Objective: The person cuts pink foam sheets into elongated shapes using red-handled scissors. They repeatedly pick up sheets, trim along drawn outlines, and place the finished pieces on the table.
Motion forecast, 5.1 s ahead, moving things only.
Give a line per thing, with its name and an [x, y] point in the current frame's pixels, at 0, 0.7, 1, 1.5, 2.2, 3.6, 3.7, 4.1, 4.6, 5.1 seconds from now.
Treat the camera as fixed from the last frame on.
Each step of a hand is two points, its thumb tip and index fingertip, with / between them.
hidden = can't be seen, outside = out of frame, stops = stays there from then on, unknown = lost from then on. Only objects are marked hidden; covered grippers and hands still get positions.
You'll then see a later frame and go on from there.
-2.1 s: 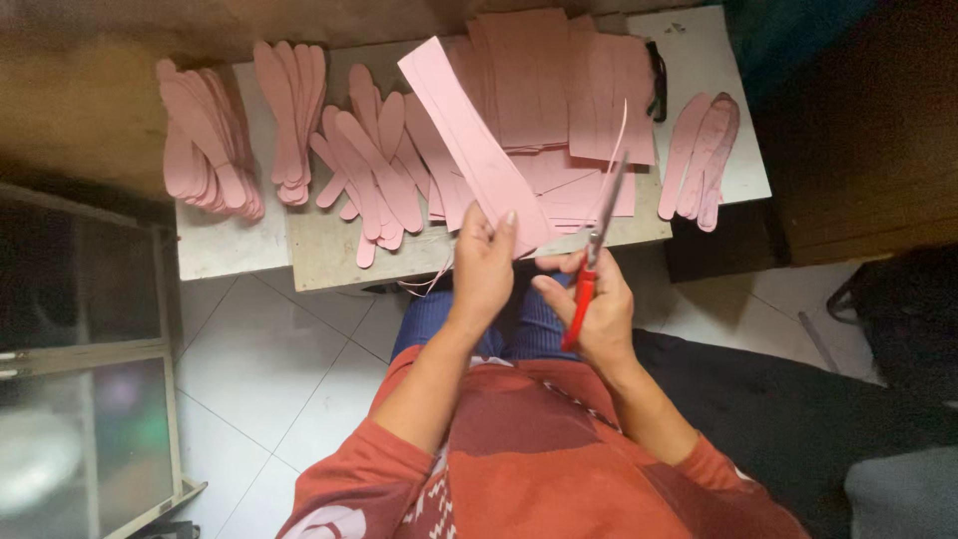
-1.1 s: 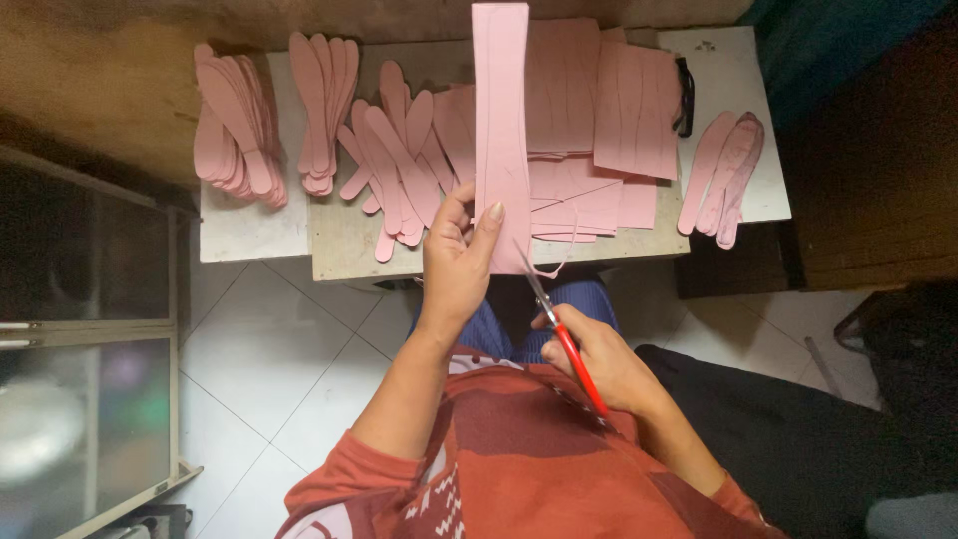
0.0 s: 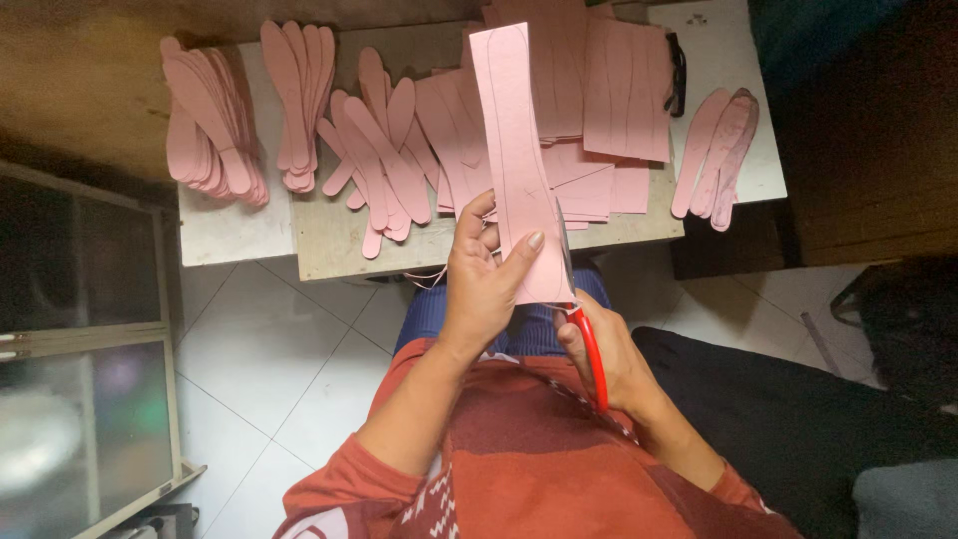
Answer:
red-handled scissors: [576, 307] [580, 312] [589, 311] [590, 316] [580, 315] [580, 262] [578, 253] [570, 249] [573, 249] [564, 257]
pink foam strip with one outline: [516, 165] [519, 180] [543, 204] [544, 210] [542, 251] [566, 288] [565, 287] [559, 285] [567, 302] [561, 308]
left hand: [538, 240]/[508, 193] [517, 217]/[502, 177] [539, 243]/[531, 198] [542, 249]/[540, 205] [537, 247]/[529, 202] [547, 245]/[539, 206] [548, 245]/[538, 205] [535, 220]/[525, 184] [547, 232]/[535, 194] [535, 219]/[527, 190]
right hand: [562, 328]/[562, 327] [569, 325]/[580, 337] [572, 330]/[569, 310] [585, 339]/[566, 309] [556, 337]/[549, 306] [567, 315]/[556, 289] [560, 325]/[559, 293] [557, 334]/[558, 304] [540, 340]/[557, 294] [545, 331]/[550, 302]

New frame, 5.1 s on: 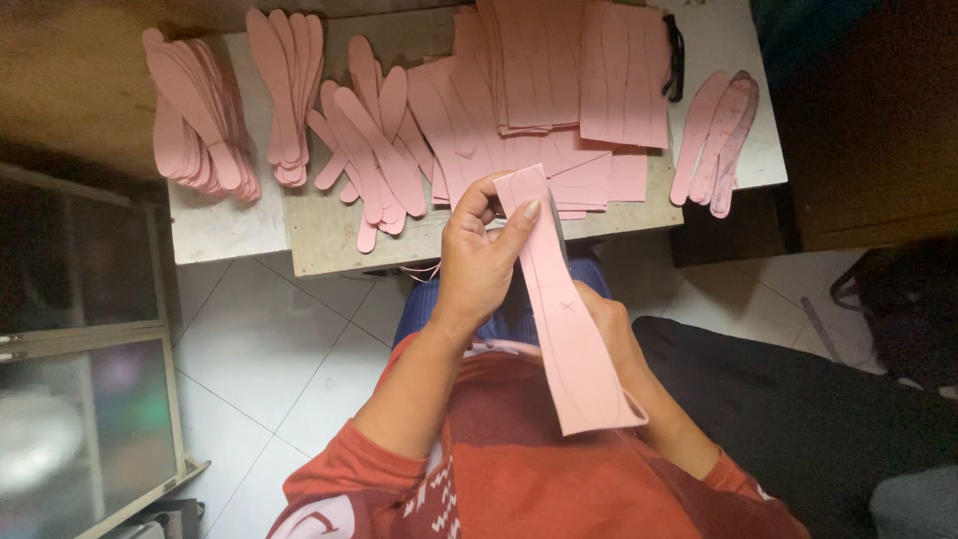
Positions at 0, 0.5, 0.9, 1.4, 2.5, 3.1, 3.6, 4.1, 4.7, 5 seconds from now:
red-handled scissors: [561, 247] [585, 286] [586, 289] [599, 280] [606, 281] [606, 263] [651, 237] [564, 276] [568, 274] [573, 283]
pink foam strip with one outline: [558, 299] [570, 327] [562, 320] [562, 337] [492, 321] [477, 330] [493, 218] [429, 203] [434, 208] [436, 198]
left hand: [531, 209]/[522, 179] [558, 230]/[552, 203] [550, 218]/[550, 197] [569, 233]/[571, 208] [570, 237]/[572, 224] [556, 263]/[560, 252] [566, 262]/[576, 221] [534, 214]/[536, 211] [542, 217]/[542, 216] [546, 218]/[548, 215]
right hand: [543, 323]/[548, 293] [537, 334]/[553, 278] [562, 304]/[559, 284] [586, 294]/[568, 257] [596, 308]/[600, 298] [588, 288]/[598, 294] [605, 238]/[599, 256] [553, 303]/[542, 286] [557, 300]/[549, 293] [564, 301]/[562, 309]

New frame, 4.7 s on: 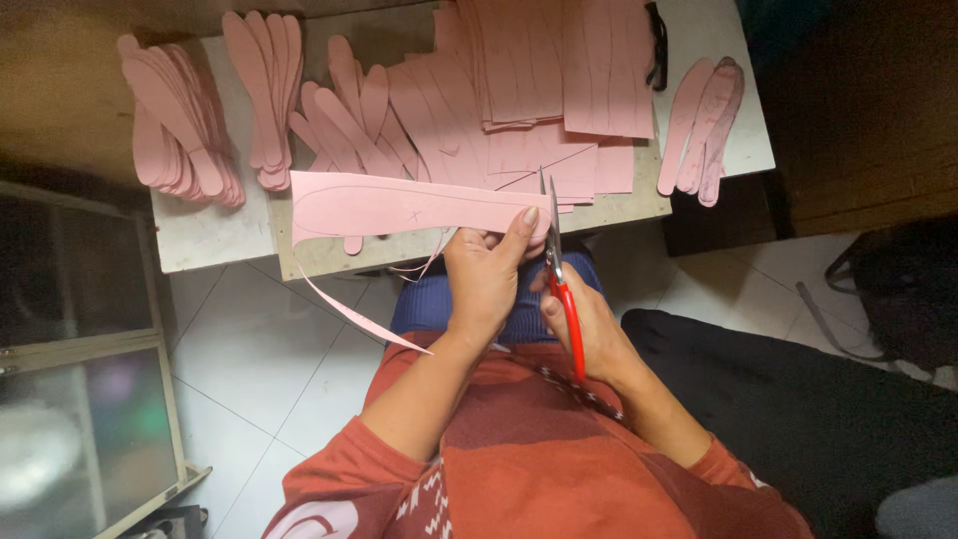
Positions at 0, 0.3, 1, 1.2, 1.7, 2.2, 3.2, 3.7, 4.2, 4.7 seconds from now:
red-handled scissors: [557, 269] [562, 278] [582, 284] [584, 277] [584, 282] [581, 288] [580, 287] [578, 291] stops
pink foam strip with one outline: [419, 207] [421, 197] [461, 124] [481, 113] [486, 114] [496, 108] [530, 126] [525, 131] [523, 150] [526, 169]
left hand: [528, 213]/[529, 212] [533, 214]/[535, 210] [553, 213]/[532, 176] [562, 218]/[554, 192] [559, 224]/[551, 191] [548, 227]/[541, 171] [549, 224]/[532, 186] [546, 227]/[532, 191] [527, 200]/[515, 164] [531, 211]/[523, 185]
right hand: [545, 297]/[539, 289] [553, 297]/[553, 305] [570, 304]/[568, 312] [585, 300]/[553, 289] [592, 306]/[559, 305] [586, 311]/[573, 322] [567, 305]/[563, 307] [563, 299]/[569, 314] stops

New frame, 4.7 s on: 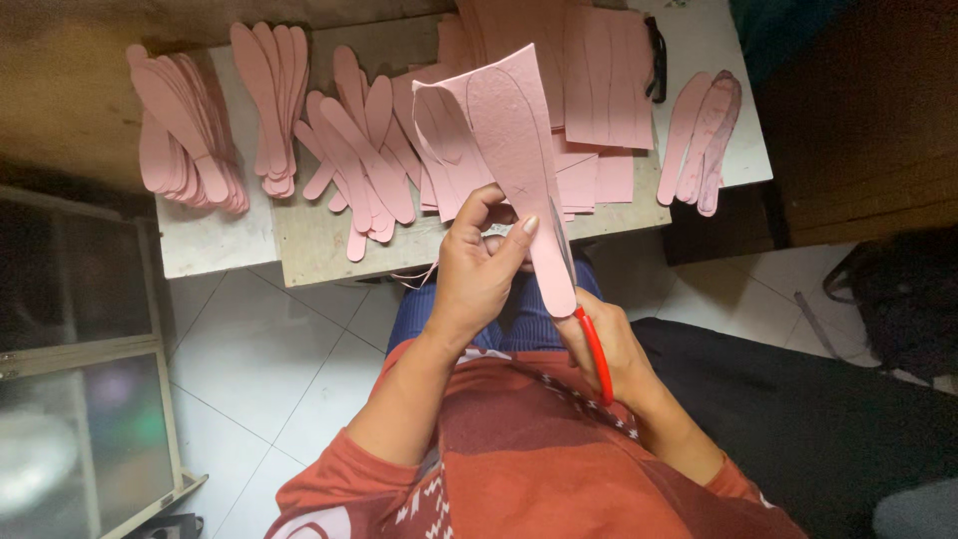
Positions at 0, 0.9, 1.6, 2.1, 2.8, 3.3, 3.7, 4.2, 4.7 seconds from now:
pink foam strip with one outline: [525, 180] [502, 174] [533, 218] [532, 214] [548, 263] [546, 267] [528, 268] [552, 300] [538, 300]
left hand: [529, 222]/[522, 196] [499, 198]/[482, 166] [529, 234]/[515, 199] [527, 229]/[510, 191] [537, 223]/[532, 198] [534, 218]/[530, 199] [511, 200]/[507, 179] [541, 225]/[538, 205] [522, 211]/[524, 201]
right hand: [559, 313]/[564, 326] [572, 328]/[557, 339] [556, 328]/[528, 279] [568, 324]/[542, 290] [550, 323]/[542, 270] [558, 317]/[554, 302] [558, 316]/[555, 311] [560, 311]/[544, 281] [562, 314]/[558, 312]

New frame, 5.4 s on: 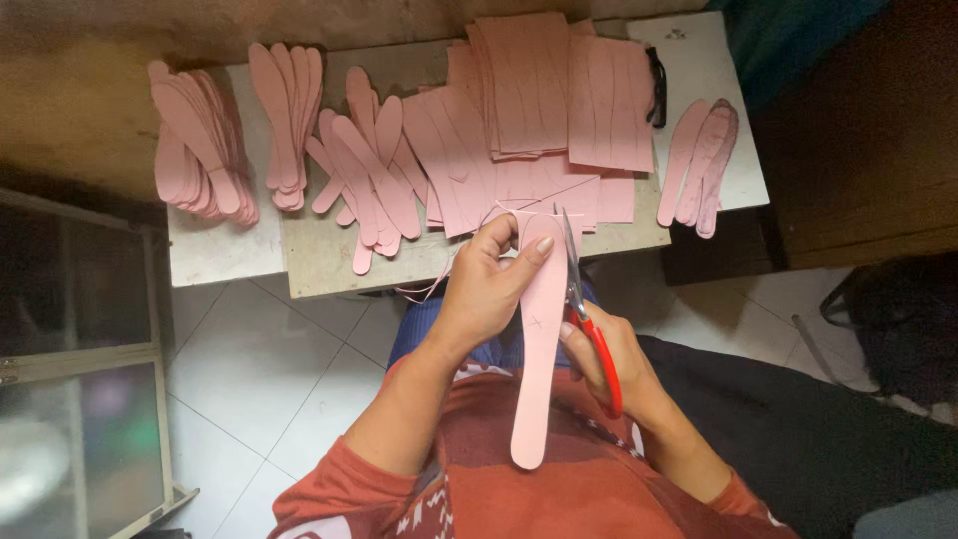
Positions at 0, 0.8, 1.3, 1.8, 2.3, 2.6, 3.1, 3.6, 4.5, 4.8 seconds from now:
red-handled scissors: [579, 311] [589, 308] [586, 309] [592, 312] [584, 320] [580, 326] [571, 292] [579, 294] [571, 308] [571, 308]
pink foam strip with one outline: [540, 337] [541, 358] [505, 348] [512, 361] [484, 353] [449, 344] [444, 243] [447, 242] [463, 176] [461, 176]
left hand: [546, 242]/[545, 238] [565, 268]/[545, 272] [553, 266]/[553, 250] [562, 281]/[564, 261] [547, 291]/[556, 268] [519, 296]/[531, 285] [529, 237]/[541, 226] [535, 252]/[550, 251] [543, 252]/[521, 230] [543, 252]/[521, 226]
right hand: [564, 326]/[560, 330] [565, 322]/[555, 282] [572, 324]/[566, 326] [573, 330]/[559, 281] [570, 339]/[571, 337] [577, 351]/[591, 362] [556, 304]/[544, 319] [580, 304]/[551, 315] [564, 324]/[539, 309] [564, 321]/[550, 329]

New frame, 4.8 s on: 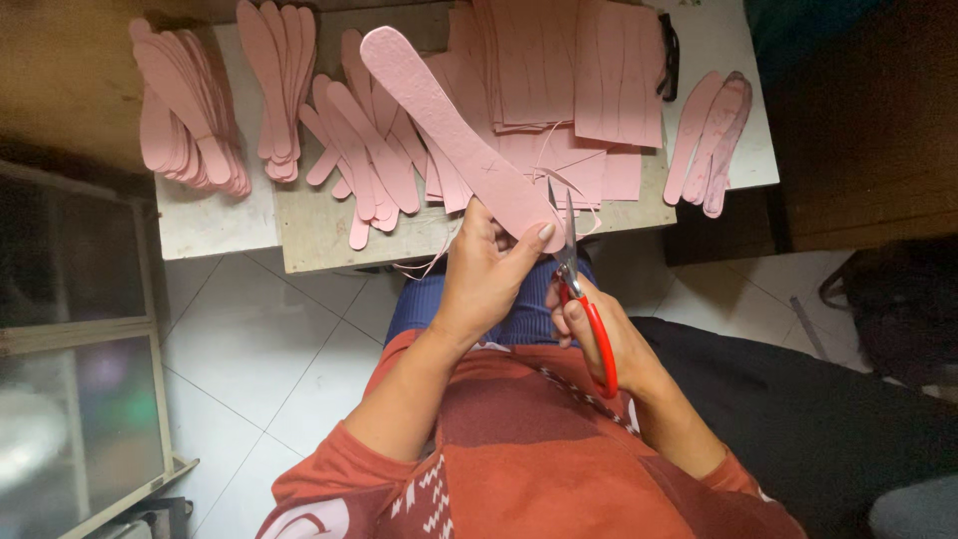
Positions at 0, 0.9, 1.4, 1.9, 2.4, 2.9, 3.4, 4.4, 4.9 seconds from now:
red-handled scissors: [573, 286] [570, 281] [567, 270] [554, 260] [563, 206] [589, 194] [585, 123] [551, 270] [520, 295]
pink foam strip with one outline: [463, 145] [492, 134] [480, 131] [461, 130] [366, 144] [366, 144] [366, 144] [366, 144] hidden
wide pink foam sheet with several outlines: [618, 75] [618, 75] [618, 75] [618, 75] [618, 75] [618, 75] [607, 77] [474, 122] [383, 105]
left hand: [546, 228]/[523, 200] [535, 220]/[530, 194] [530, 213]/[525, 187] [512, 203]/[506, 182] [400, 151]/[324, 127] [479, 200]/[422, 162] [468, 209]/[421, 182] [495, 208]/[492, 194] [426, 198]/[420, 177]
right hand: [566, 299]/[551, 307] [558, 294]/[557, 305] [549, 281]/[563, 299] [539, 267]/[559, 287] [546, 215]/[555, 241] [559, 212]/[591, 211] [574, 129]/[593, 119] [526, 258]/[538, 247] [516, 317]/[502, 305]

